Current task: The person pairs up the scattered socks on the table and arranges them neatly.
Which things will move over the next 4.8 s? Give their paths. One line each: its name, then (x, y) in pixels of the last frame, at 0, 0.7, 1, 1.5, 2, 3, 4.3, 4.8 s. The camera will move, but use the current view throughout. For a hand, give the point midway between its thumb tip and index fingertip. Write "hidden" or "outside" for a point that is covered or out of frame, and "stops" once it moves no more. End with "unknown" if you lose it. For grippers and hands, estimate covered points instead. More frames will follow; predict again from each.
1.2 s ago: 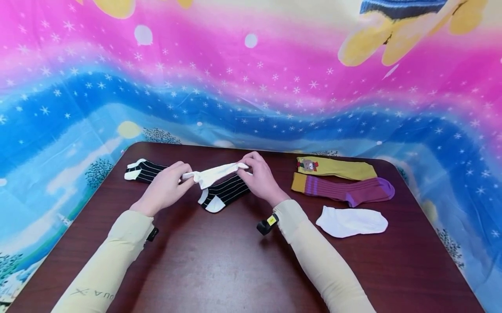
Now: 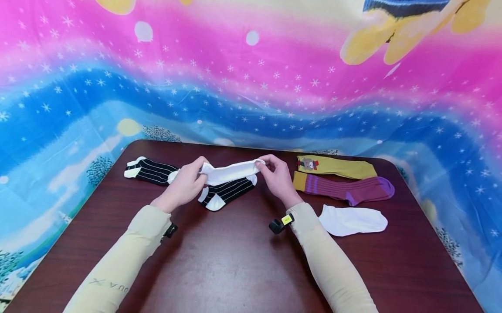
white ankle sock: (231, 172) (244, 173) (250, 172) (262, 175) (277, 175) (308, 185) (352, 206) (355, 218)
left hand: (210, 173) (224, 176) (228, 176) (239, 177) (254, 178) (283, 190) (326, 208) (329, 219)
right hand: (259, 162) (272, 160) (279, 159) (289, 160) (308, 164) (341, 175) (385, 198) (385, 210)

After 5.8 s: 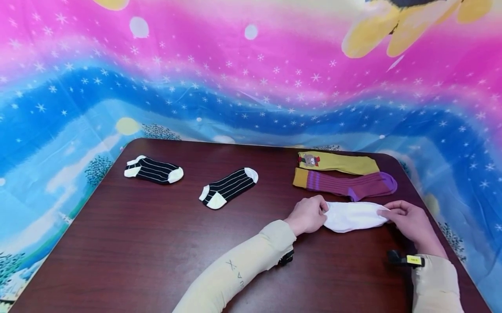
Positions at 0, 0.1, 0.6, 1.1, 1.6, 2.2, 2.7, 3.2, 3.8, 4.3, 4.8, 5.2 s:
left hand: (328, 215) (327, 215) (325, 213) (325, 208) (320, 194) (308, 178) (291, 168) unknown
right hand: (384, 211) (384, 211) (381, 210) (382, 204) (380, 191) (361, 175) (335, 168) (316, 163) (300, 160) (284, 160) (268, 165) (257, 168)

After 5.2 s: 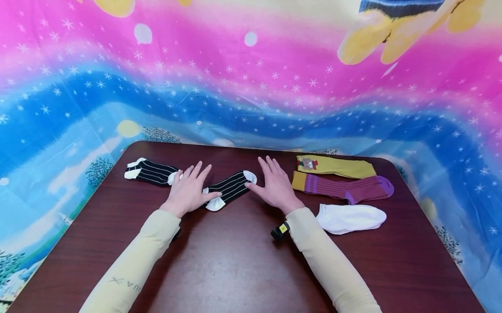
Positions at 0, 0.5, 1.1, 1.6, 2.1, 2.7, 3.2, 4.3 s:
black striped sock with white heel and toe: (230, 189) (230, 189) (229, 189) (228, 188) (229, 188) (232, 186) (233, 178) (248, 174)
left hand: (217, 179) (216, 182) (213, 190) (213, 192) (213, 190) (212, 186) (215, 171) (224, 172)
right hand: (256, 170) (249, 169) (252, 178) (251, 182) (251, 184) (253, 186) (251, 177) (275, 170)

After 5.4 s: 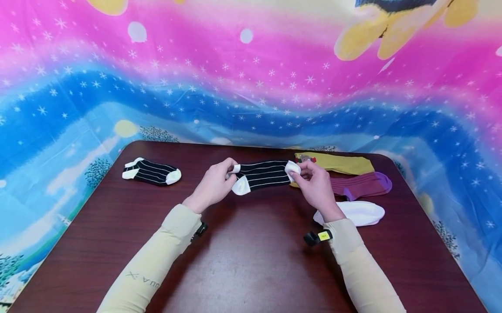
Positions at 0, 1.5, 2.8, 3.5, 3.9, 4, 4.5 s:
black striped sock with white heel and toe: (264, 175) (301, 184) (344, 200) (353, 239) (353, 243) (353, 241) (351, 236)
left hand: (238, 172) (272, 182) (315, 199) (327, 235) (329, 241) (329, 239) (327, 231)
right hand: (295, 171) (335, 182) (381, 199) (387, 238) (380, 235) (376, 231) (375, 226)

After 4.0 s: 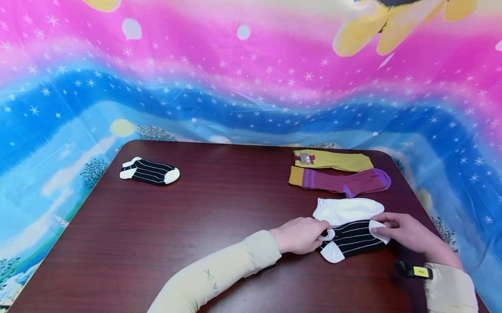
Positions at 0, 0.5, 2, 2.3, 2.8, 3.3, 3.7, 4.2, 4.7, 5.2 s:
black striped sock with white heel and toe: (353, 239) (351, 234) (353, 242) (353, 242) (346, 251) stops
left hand: (329, 236) (326, 229) (325, 244) (324, 233) (314, 205) (299, 181) unknown
right hand: (376, 228) (374, 223) (387, 239) (384, 220) (366, 200) (346, 181) (329, 175) (308, 171) (295, 166) unknown

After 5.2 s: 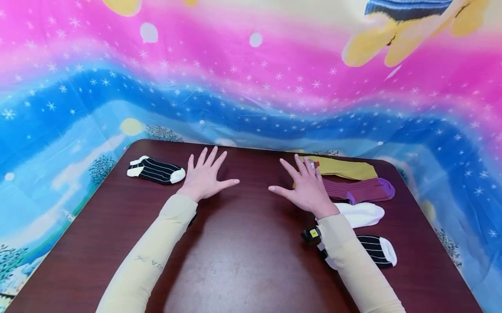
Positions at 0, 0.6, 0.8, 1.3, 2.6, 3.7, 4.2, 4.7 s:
black striped sock with white heel and toe: (156, 170) (156, 170) (156, 170) (156, 170) (161, 171) (173, 179) (177, 182) (180, 183)

